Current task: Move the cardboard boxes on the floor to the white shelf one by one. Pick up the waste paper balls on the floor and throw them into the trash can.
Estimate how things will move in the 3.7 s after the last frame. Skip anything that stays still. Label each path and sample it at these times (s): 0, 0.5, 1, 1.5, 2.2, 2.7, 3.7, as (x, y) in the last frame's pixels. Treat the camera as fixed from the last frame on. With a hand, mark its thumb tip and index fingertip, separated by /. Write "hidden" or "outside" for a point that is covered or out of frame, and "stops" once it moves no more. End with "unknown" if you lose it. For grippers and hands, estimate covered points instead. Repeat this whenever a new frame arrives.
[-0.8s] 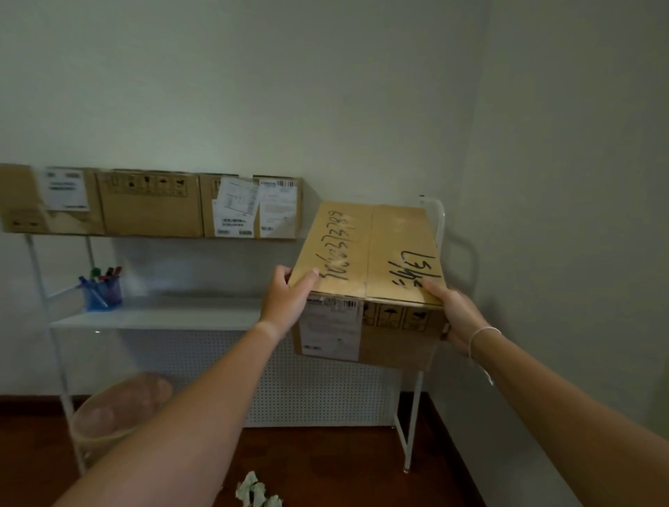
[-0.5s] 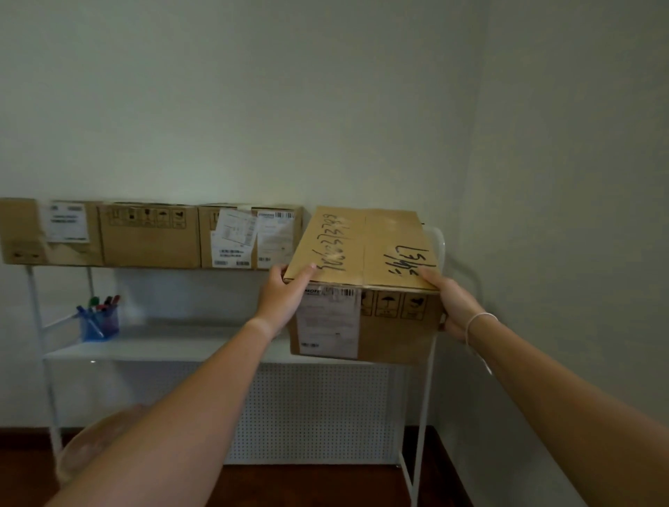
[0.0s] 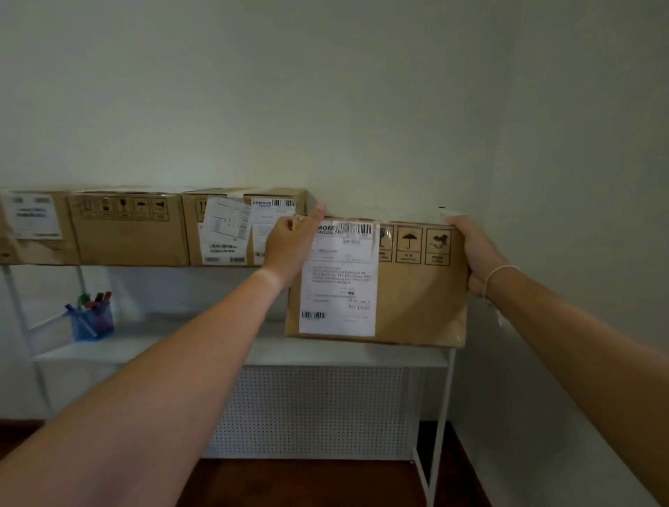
cardboard box with shipping label: (376, 282) (377, 234) (366, 246) (353, 237) (353, 233) (355, 238) (355, 238)
left hand: (325, 205)/(309, 237) (325, 151)/(308, 185) (329, 200)/(312, 193) (319, 204)/(303, 193) (316, 206)/(302, 189) (274, 254)/(268, 226) (156, 448)/(173, 408)
right hand: (443, 221)/(433, 240) (451, 170)/(438, 197) (419, 194)/(405, 214) (403, 191)/(396, 199) (397, 196)/(394, 207) (367, 256)/(390, 251) (212, 463)/(257, 441)

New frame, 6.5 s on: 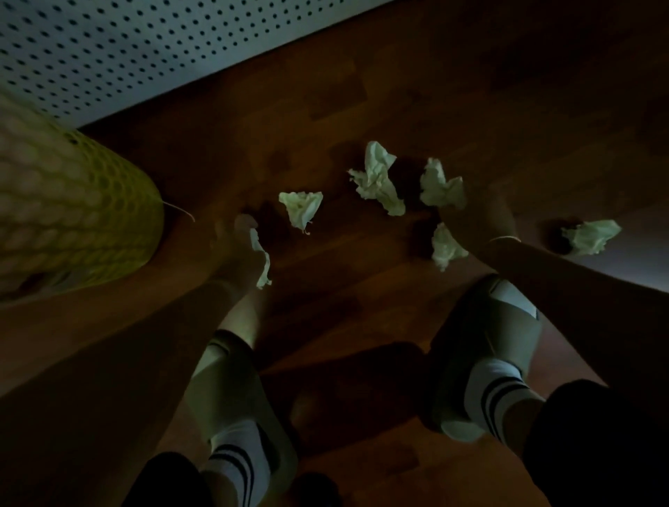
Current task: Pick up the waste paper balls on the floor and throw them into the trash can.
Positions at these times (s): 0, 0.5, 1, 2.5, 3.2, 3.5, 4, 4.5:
crumpled paper ball: (376, 179) (388, 171) (401, 162) hidden hidden hidden hidden hidden
crumpled paper ball: (447, 247) (447, 247) (447, 247) (447, 247) (447, 247) (468, 240) (433, 224) outside
crumpled paper ball: (592, 236) (592, 236) (592, 236) (592, 236) (592, 236) (588, 235) (563, 250) outside

